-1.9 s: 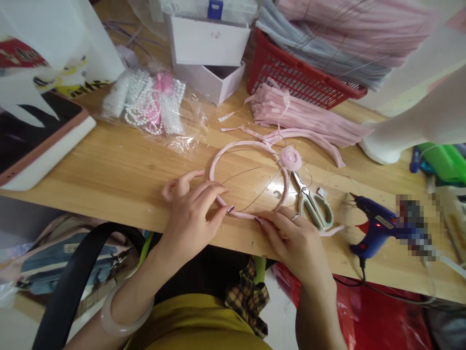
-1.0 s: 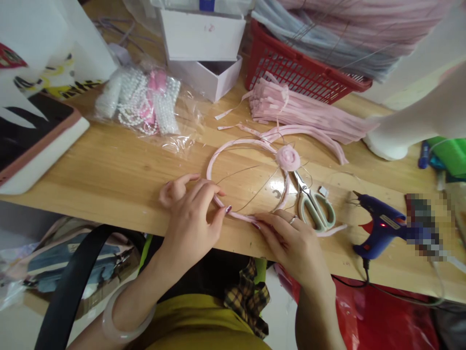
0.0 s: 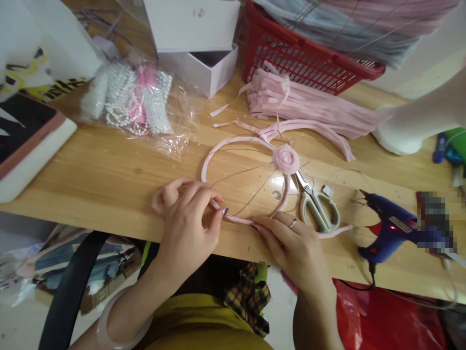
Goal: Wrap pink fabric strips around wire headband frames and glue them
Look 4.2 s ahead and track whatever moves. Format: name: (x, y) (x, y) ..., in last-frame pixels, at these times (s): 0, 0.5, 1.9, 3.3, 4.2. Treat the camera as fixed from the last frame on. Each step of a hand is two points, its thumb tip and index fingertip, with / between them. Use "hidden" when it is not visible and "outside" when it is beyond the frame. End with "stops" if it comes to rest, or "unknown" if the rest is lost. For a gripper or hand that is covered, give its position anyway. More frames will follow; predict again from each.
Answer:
pink-wrapped wire headband frame: (245, 180) (245, 179) (252, 191) (317, 166) (367, 174)
left hand: (215, 206)/(219, 208) (217, 203)/(219, 207) (175, 207)/(195, 213) (265, 174)/(268, 179) (278, 167)/(278, 173)
right hand: (262, 224)/(253, 224) (261, 223)/(252, 222) (283, 221)/(283, 226) (400, 246)/(408, 267) (336, 187)/(320, 197)

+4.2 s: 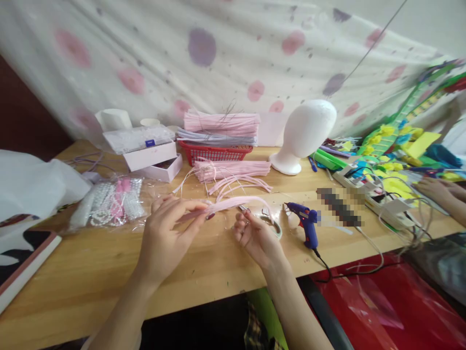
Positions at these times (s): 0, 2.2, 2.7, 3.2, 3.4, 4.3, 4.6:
pink-wrapped wire headband frame: (234, 201) (242, 214) (244, 226) (244, 226) (229, 234) (211, 216) (208, 214)
left hand: (203, 211)/(203, 213) (221, 222)/(216, 221) (218, 234)/(216, 236) (219, 237)/(219, 242) (219, 239)/(218, 243) (213, 228)/(217, 223) (210, 223)/(210, 212)

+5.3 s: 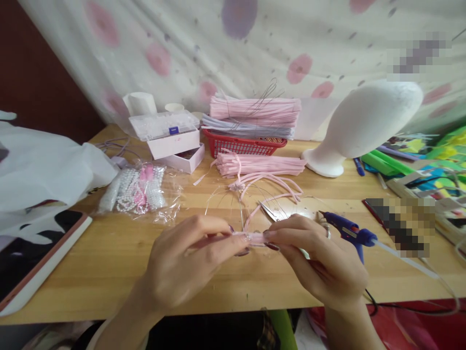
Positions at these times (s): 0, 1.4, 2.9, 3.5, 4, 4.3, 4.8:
pink-wrapped wire headband frame: (244, 226) (240, 237) (234, 240) (244, 234) (247, 231) (249, 231) (242, 230)
left hand: (242, 234)/(240, 239) (221, 299)/(217, 297) unknown
right hand: (277, 238)/(264, 241) (286, 236)/(274, 239) (274, 239)/(261, 240) (273, 223)/(265, 221) (271, 213)/(263, 210) (274, 216)/(266, 215) (271, 225)/(262, 220)

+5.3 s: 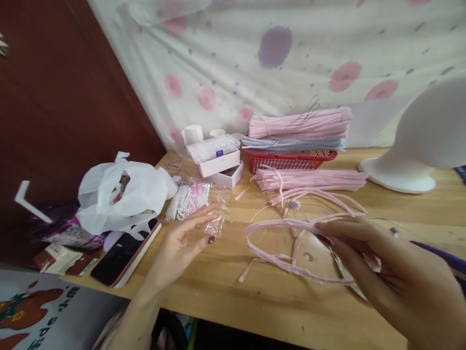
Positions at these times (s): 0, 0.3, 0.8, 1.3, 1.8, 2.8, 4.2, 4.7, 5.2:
pink-wrapped wire headband frame: (291, 245) (292, 247) (290, 250) (290, 252) (288, 254) (284, 254) (278, 273) (290, 297) (294, 284)
left hand: (214, 234)/(215, 221) (197, 225)/(191, 225) (208, 237)/(197, 238) (216, 244)/(210, 230) (222, 226)/(217, 240) (220, 244)/(213, 224) (238, 272)/(243, 256) (301, 329)/(287, 326) (301, 312)/(301, 294)
right hand: (333, 239)/(321, 236) (331, 239)/(317, 233) (326, 247)/(314, 237) (325, 250)/(313, 237) (325, 254)/(312, 242) (321, 253)/(308, 244) (338, 310)/(315, 307) (354, 310)/(324, 310) (359, 295)/(343, 296)

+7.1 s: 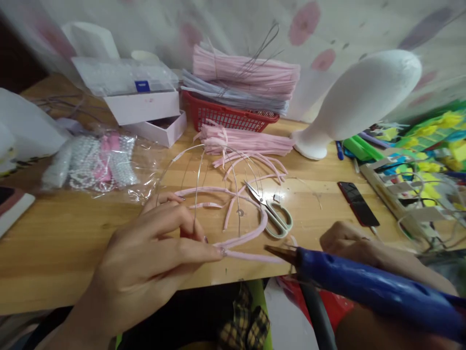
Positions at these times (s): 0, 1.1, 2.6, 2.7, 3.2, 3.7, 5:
pink-wrapped wire headband frame: (218, 216) (213, 221) (212, 224) (211, 225) (209, 227) (207, 227) (207, 219)
blue hot glue gun: (371, 287) (352, 282) (352, 262) (352, 263) (353, 265) (350, 269) (331, 213)
left hand: (203, 246)/(220, 261) (209, 248)/(227, 258) (195, 251)/(212, 263) (195, 251)/(212, 263) (192, 254)/(209, 266) (186, 253)/(208, 266) (185, 252)/(194, 257)

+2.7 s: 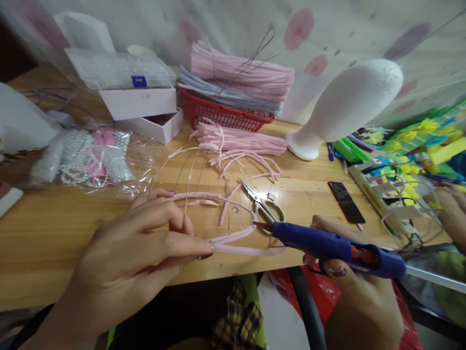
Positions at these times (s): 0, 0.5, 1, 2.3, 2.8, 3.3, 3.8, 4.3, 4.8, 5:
pink-wrapped wire headband frame: (208, 218) (205, 220) (203, 220) (203, 213) (216, 223) (202, 233) (218, 239) (206, 217) (214, 228) (211, 235)
blue hot glue gun: (336, 249) (336, 250) (332, 253) (320, 210) stops
left hand: (192, 242)/(208, 254) (189, 245)/(205, 257) (183, 244)/(204, 257) (181, 244)/(191, 249) (179, 253)/(177, 258) (172, 275)/(160, 278) (157, 281)/(134, 271) (139, 243)/(130, 228) (180, 288)/(155, 226) (204, 294)/(184, 247)
right hand: (322, 264)/(313, 267) (325, 263)/(316, 268) (324, 269)/(311, 268) (313, 199)/(307, 206) (322, 332)/(304, 267) (286, 248)/(289, 261) (279, 245)/(282, 254) (270, 226)/(270, 235) (266, 249)/(262, 256) (266, 254)/(261, 263)

